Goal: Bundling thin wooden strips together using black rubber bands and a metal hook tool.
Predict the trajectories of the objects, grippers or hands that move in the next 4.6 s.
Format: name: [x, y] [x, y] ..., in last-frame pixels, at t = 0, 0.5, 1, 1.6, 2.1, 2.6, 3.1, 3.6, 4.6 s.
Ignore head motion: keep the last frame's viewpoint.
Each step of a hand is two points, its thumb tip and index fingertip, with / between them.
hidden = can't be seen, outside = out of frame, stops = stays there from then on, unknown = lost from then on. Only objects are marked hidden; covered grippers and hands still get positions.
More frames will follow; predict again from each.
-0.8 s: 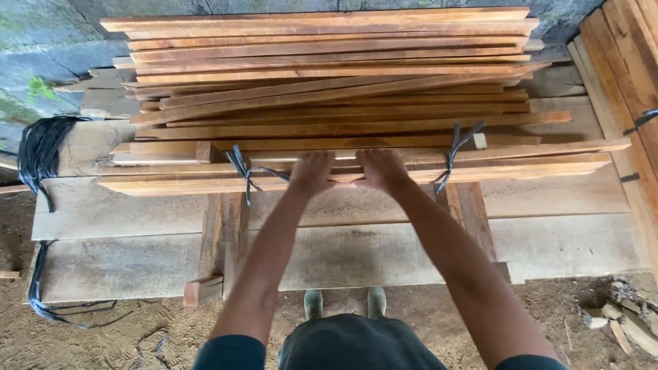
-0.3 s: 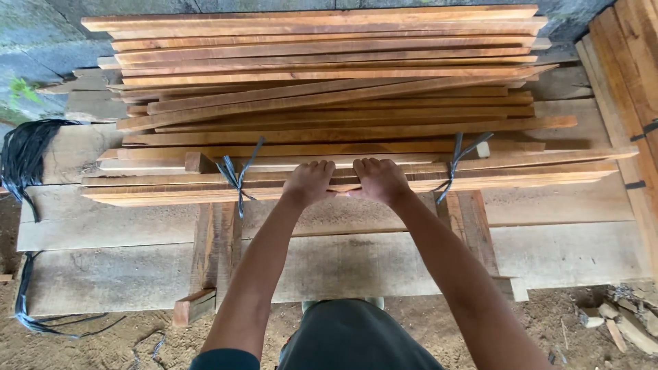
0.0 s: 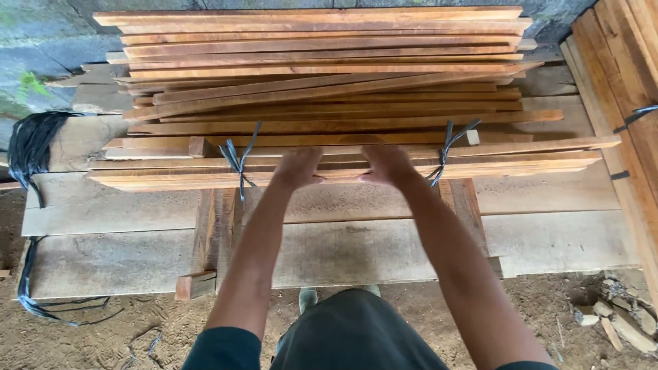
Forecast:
bundle of wooden strips tied with black bands: [352, 168] [347, 170] [347, 169] [347, 169] [347, 169] [348, 197] [350, 201] [345, 191] [347, 191]
left hand: [321, 179]/[317, 155] [285, 188]/[274, 163] [298, 184]/[284, 147] [296, 185]/[277, 163] [297, 183]/[278, 165] [297, 214]/[274, 193] [294, 212]/[273, 190] [292, 186]/[278, 164] [293, 195]/[282, 174]
right hand: [362, 178]/[368, 154] [384, 179]/[401, 158] [382, 180]/[395, 152] [393, 172]/[401, 154] [381, 179]/[401, 159] [379, 208]/[402, 188] [379, 205]/[396, 180] [377, 184]/[390, 159] [374, 182]/[392, 163]

